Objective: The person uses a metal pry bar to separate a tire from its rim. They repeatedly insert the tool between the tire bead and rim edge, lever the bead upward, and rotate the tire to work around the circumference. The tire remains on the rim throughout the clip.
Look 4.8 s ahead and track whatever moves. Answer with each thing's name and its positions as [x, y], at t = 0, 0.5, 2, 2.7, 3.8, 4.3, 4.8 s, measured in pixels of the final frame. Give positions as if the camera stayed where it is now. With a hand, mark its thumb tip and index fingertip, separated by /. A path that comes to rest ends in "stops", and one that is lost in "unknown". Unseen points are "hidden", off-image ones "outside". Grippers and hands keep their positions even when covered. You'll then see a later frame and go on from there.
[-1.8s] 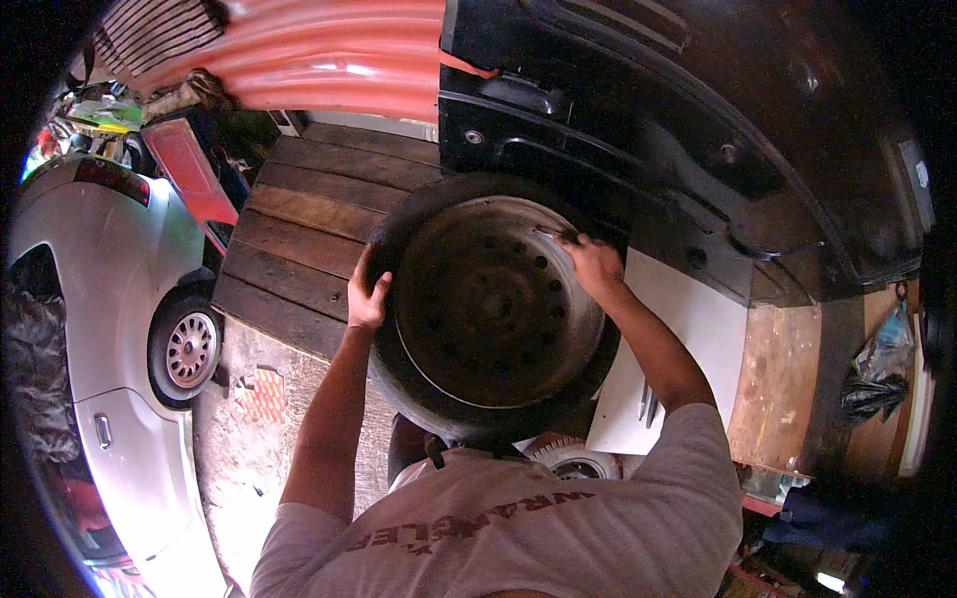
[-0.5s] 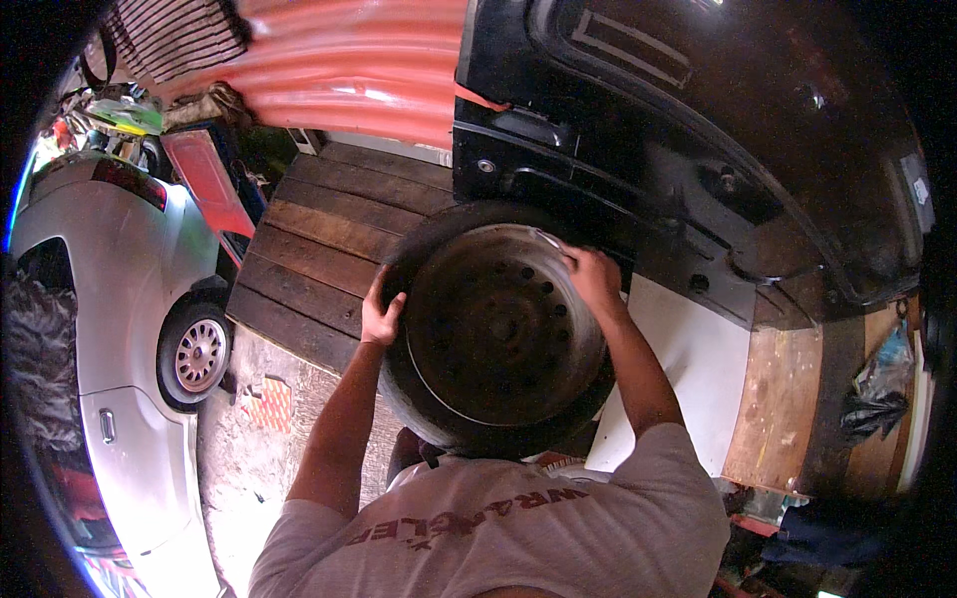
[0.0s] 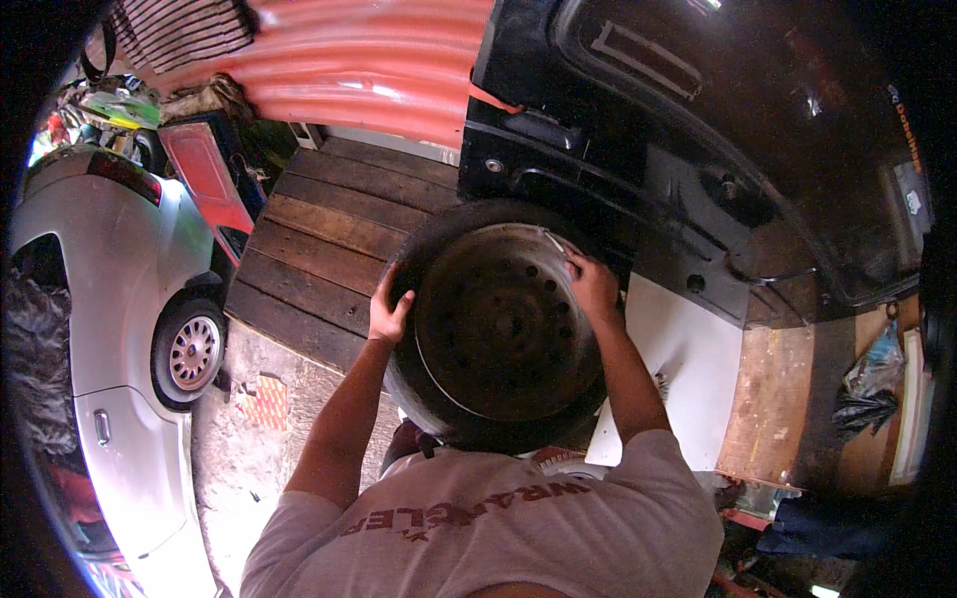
small metal hand tool with dark handle: [562, 248] [547, 246] [518, 258] [507, 252] [516, 242] [508, 243] [519, 242]
left hand: [411, 292]/[396, 264] [415, 291]/[402, 264] [411, 292]/[405, 265] [394, 281]/[383, 259] [382, 315]/[363, 296] stops
right hand: [560, 262]/[561, 249] [543, 265]/[549, 254] [509, 274]/[521, 264] [504, 277]/[517, 254] [510, 265]/[513, 245] [507, 264]/[509, 241] [519, 262]/[522, 242]

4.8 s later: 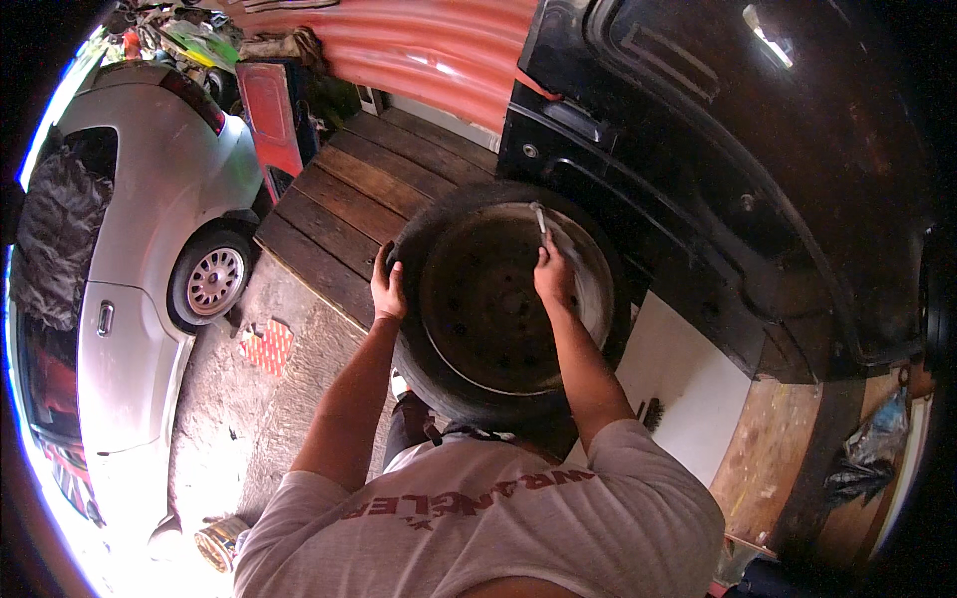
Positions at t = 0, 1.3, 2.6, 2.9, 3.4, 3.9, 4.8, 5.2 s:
small metal hand tool with dark handle: [543, 229] [500, 235] [480, 240] [477, 239] [471, 246] [540, 228] [493, 235] [486, 239]
right hand: [539, 246]/[546, 229] [497, 255]/[502, 233] [487, 264]/[489, 239] [479, 267]/[481, 241] [475, 271]/[477, 243] [534, 249]/[542, 230] [496, 259]/[498, 235] [492, 261]/[494, 239]

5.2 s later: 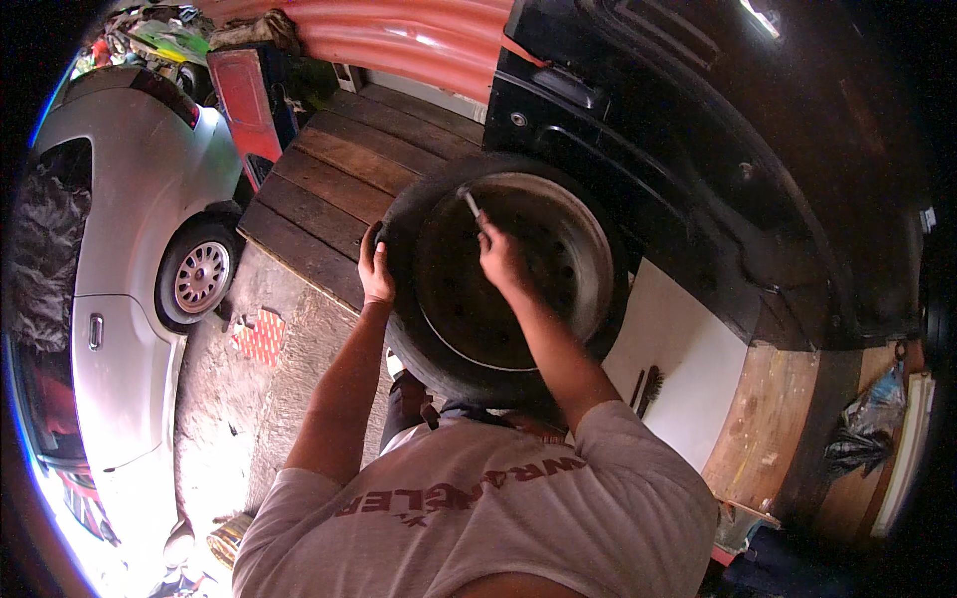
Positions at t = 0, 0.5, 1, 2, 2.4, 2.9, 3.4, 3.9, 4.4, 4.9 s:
small metal hand tool with dark handle: [477, 212] [584, 218] [594, 256] [580, 276] [578, 278] [576, 280] [563, 286] [568, 272] [570, 267] [560, 262]
left hand: [380, 242]/[378, 224] [395, 227]/[387, 210] [449, 221]/[440, 187] [449, 222]/[445, 190] [447, 224]/[445, 191] [444, 224]/[442, 190] [442, 225]/[440, 193] stops
right hand: [484, 235]/[485, 212] [588, 235]/[594, 220] [590, 280]/[589, 264] [583, 298]/[583, 301] [578, 300]/[578, 304] [573, 298]/[575, 297] [563, 300]/[565, 294] [562, 297]/[565, 286] [570, 289]/[568, 278] [560, 282]/[560, 272]

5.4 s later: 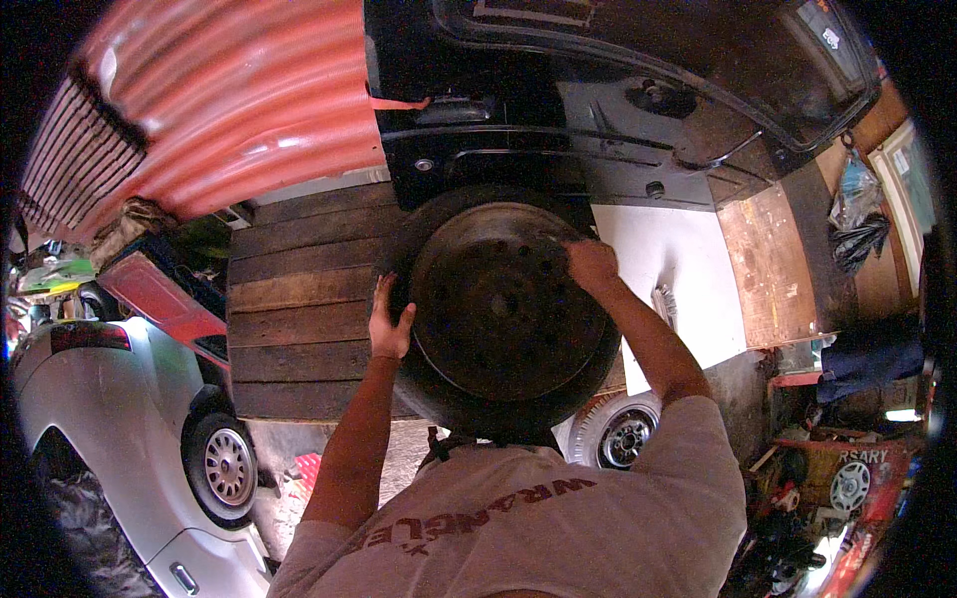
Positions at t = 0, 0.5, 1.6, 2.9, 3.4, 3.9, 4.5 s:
small metal hand tool with dark handle: [562, 242] [594, 271] [589, 307] [535, 386] [552, 381] [590, 369] [607, 320]
left hand: [411, 305]/[390, 278] [407, 304]/[386, 279] [411, 304]/[391, 277] [437, 295]/[423, 258] stops
right hand: [570, 260]/[557, 245] [607, 280]/[610, 281] [597, 327]/[598, 325] [545, 402]/[549, 400] [563, 395]/[568, 395] [589, 385]/[594, 380] [602, 344]/[608, 332]

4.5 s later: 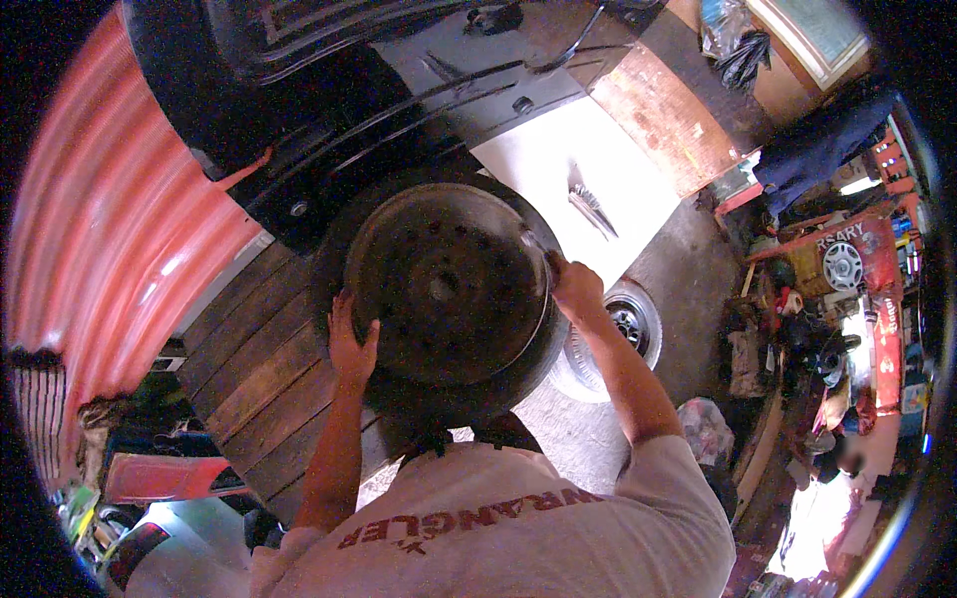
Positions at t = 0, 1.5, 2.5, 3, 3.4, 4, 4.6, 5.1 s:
small metal hand tool with dark handle: [541, 248] [521, 229] [491, 205] [467, 197] [451, 198] [476, 203] [448, 196] [434, 192]
left hand: [376, 321]/[348, 296] [371, 327]/[341, 303] [369, 333]/[330, 319] [368, 345]/[331, 330] [364, 345]/[331, 329] [370, 345]/[338, 328] [378, 351]/[341, 345] [378, 350]/[341, 346]
right hand: [549, 272]/[549, 258] [532, 246]/[529, 234] [505, 218]/[500, 206] [481, 210]/[479, 196] [467, 211]/[466, 198] [484, 214]/[483, 201] [465, 205]/[458, 194] [448, 200]/[440, 189]

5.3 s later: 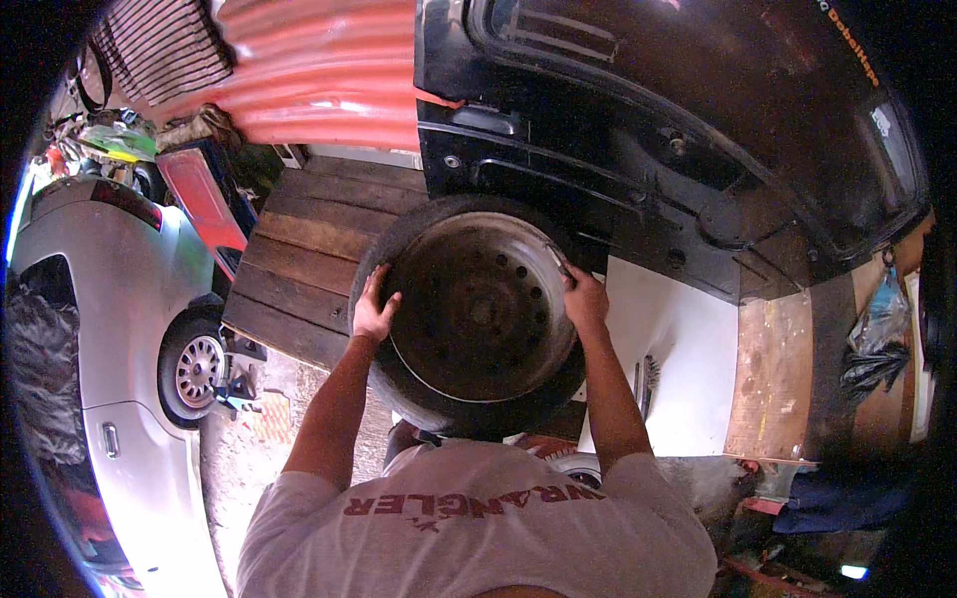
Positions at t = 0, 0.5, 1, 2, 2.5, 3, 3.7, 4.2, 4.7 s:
small metal hand tool with dark handle: [561, 265] [505, 231] [521, 235] [445, 327] [473, 299] [482, 288] [533, 278] stops
left hand: [398, 295]/[384, 267] [386, 292]/[378, 267] [376, 275]/[375, 258] stops
right hand: [562, 277]/[566, 264] [510, 240]/[514, 229] [517, 248]/[528, 237] [449, 327]/[449, 314] [474, 303]/[480, 295] [489, 288]/[499, 283] [530, 287]/[542, 282] [546, 294]/[553, 286] [543, 287]/[546, 283]

